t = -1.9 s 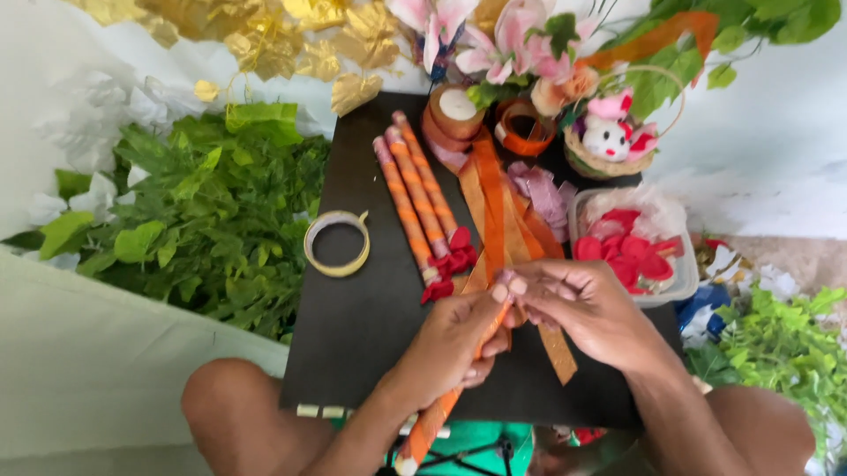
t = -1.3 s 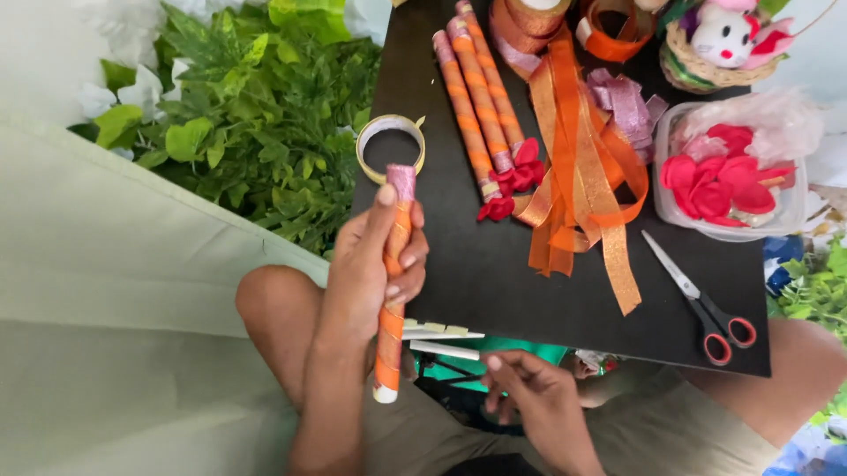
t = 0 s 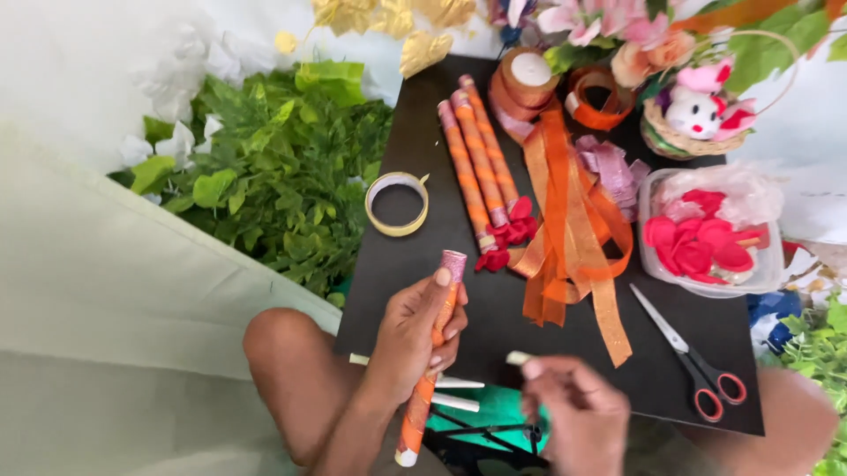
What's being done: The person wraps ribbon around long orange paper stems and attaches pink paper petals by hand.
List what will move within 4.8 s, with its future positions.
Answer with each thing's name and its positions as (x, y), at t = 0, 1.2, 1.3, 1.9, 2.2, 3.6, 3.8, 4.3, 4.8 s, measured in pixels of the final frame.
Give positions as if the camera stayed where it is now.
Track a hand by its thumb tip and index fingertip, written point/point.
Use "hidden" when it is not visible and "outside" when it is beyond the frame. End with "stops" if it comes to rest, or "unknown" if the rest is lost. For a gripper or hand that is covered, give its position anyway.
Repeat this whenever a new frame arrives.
orange ribbon-wrapped paper stem: (430, 358) (532, 333) (533, 333) (538, 333) (538, 332) (541, 330) (540, 330) (530, 330) (533, 334)
small cream tape piece: (517, 358) (560, 243) (561, 243) (566, 242) (566, 242) (561, 241) (563, 241) (553, 241) (555, 239)
left hand: (444, 272)/(459, 309) (557, 245)/(562, 274) (559, 246)/(562, 276) (566, 249)/(570, 277) (565, 248)/(569, 277) (560, 243)/(564, 292) (556, 240)/(563, 296) (546, 233)/(562, 279) (554, 232)/(571, 285)
right hand: (529, 370)/(526, 367) (572, 248)/(573, 248) (571, 250)/(572, 247) (573, 244)/(572, 249) (573, 242)/(574, 250) (566, 242)/(551, 246) (566, 242)/(550, 245) (562, 248)/(551, 250) (568, 243)/(557, 272)

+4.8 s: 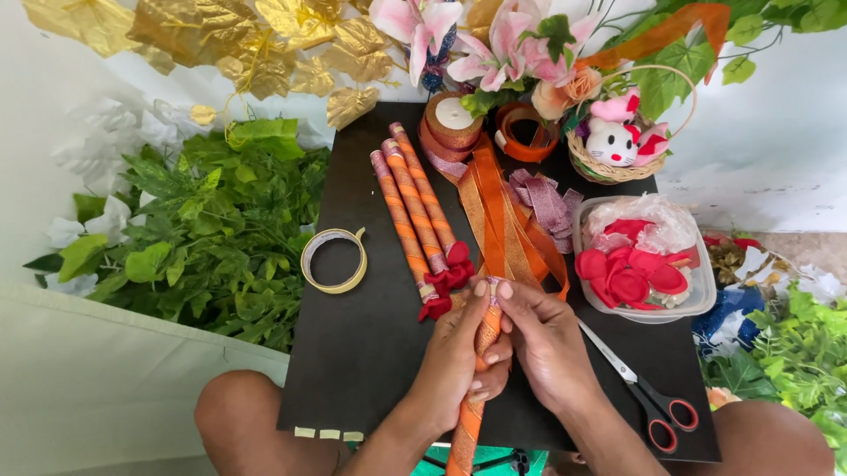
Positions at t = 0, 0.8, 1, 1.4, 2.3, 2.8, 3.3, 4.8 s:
orange ribbon-wrapped paper stem: (474, 389) (476, 390) (472, 384) (388, 316) (514, 472) (474, 419) (472, 425) (437, 366)
small cream tape piece: (490, 284) (493, 282) (493, 281) (321, 244) hidden hidden hidden (407, 466)
left hand: (483, 281)/(506, 333) (489, 286)/(511, 336) (477, 276)/(506, 318) (309, 257)/(357, 260) (565, 388)/(575, 460) (522, 333)/(544, 387) (526, 332)/(538, 389) (445, 265)/(475, 304)
right hand: (501, 288)/(496, 318) (503, 292)/(509, 335) (512, 280)/(503, 322) (456, 335)/(423, 357) (572, 448)/(548, 449) (591, 322)/(565, 318) (550, 338)/(539, 342) (539, 186)/(535, 176)

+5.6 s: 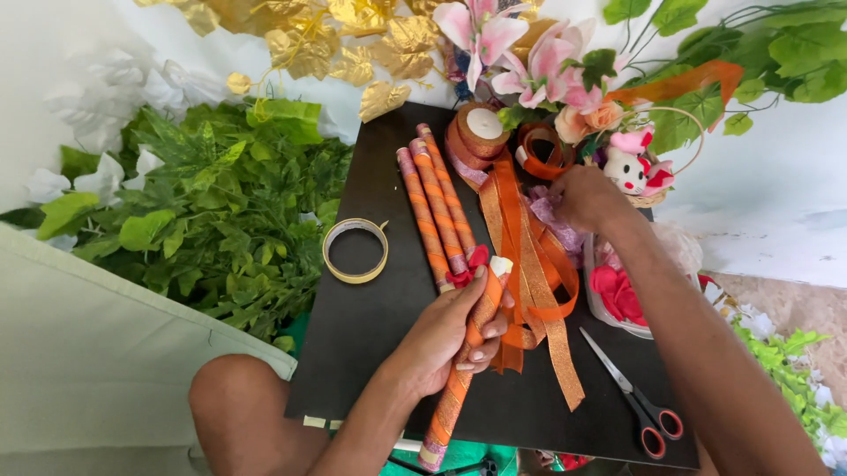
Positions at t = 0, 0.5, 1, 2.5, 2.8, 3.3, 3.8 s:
orange ribbon-wrapped paper stem: (464, 364) (465, 367) (465, 364) (477, 378) (473, 374) (460, 365) (449, 364)
pink glitter ribbon piece: hidden hidden hidden (553, 333) (553, 333) (541, 337) (534, 334)
small cream tape piece: (430, 457) (429, 461) (427, 456) hidden hidden hidden (362, 403)
left hand: (485, 269)/(509, 308) (488, 272)/(515, 310) (486, 271)/(515, 307) (548, 325)/(516, 362) (544, 323)/(535, 361) (538, 331)/(506, 363) (537, 346)/(491, 361)
right hand: (567, 216)/(543, 202) (567, 212)/(560, 168) (575, 202)/(568, 175) (568, 349)/(551, 299) (565, 345)/(548, 300) (547, 342)/(527, 308) (549, 345)/(525, 309)

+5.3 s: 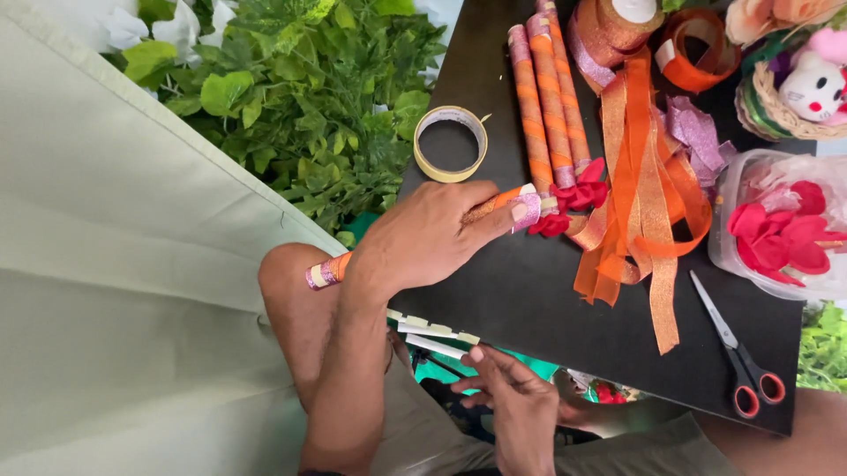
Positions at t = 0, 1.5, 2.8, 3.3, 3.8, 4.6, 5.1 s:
orange ribbon-wrapped paper stem: (426, 239) (547, 258) (523, 264) (526, 258) (524, 258) (563, 242) (583, 247)
pink glitter ribbon piece: (525, 212) (660, 276) (638, 278) (640, 264) (635, 264) (664, 218) (679, 208)
small cream tape piece: (318, 276) (427, 243) (422, 253) (421, 255) (419, 261) hidden hidden
small cream tape piece: (467, 338) (679, 267) (631, 268) hidden hidden (648, 199) (661, 184)
left hand: (519, 209)/(461, 230) (645, 278)/(590, 274) (639, 282)/(575, 280) (631, 271)/(574, 269) (629, 272)/(579, 261) (663, 215)/(614, 236) (678, 195)/(619, 235)
right hand: (476, 352)/(473, 350) (698, 268)/(655, 258) (634, 274)/(633, 275) (651, 262)/(630, 256) (649, 266)/(630, 257) (661, 233)/(650, 211) (673, 220)/(666, 218)

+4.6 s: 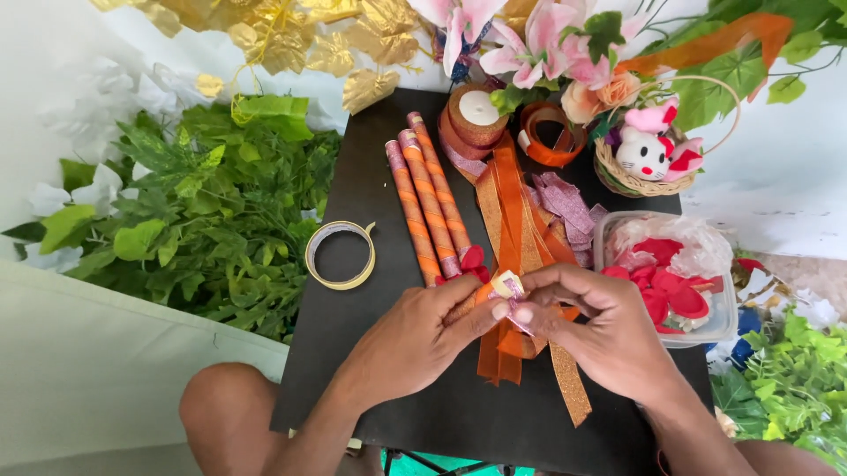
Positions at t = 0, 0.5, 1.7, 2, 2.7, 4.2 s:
orange ribbon-wrapped paper stem: (430, 341) (446, 344) (465, 368) (471, 365) (465, 358) (479, 364)
pink glitter ribbon piece: (515, 304) (522, 294) (523, 301) (525, 297) (520, 287) (519, 284)
left hand: (504, 306)/(477, 327) (506, 288)/(477, 327) (512, 283)/(512, 351) (504, 283)/(494, 341) (499, 273)/(503, 329) (505, 280)/(509, 332)
right hand: (515, 319)/(508, 296) (524, 305)/(521, 302) (532, 308)/(514, 253) (539, 307)/(521, 283) (536, 299)/(537, 315) (532, 298)/(529, 303)

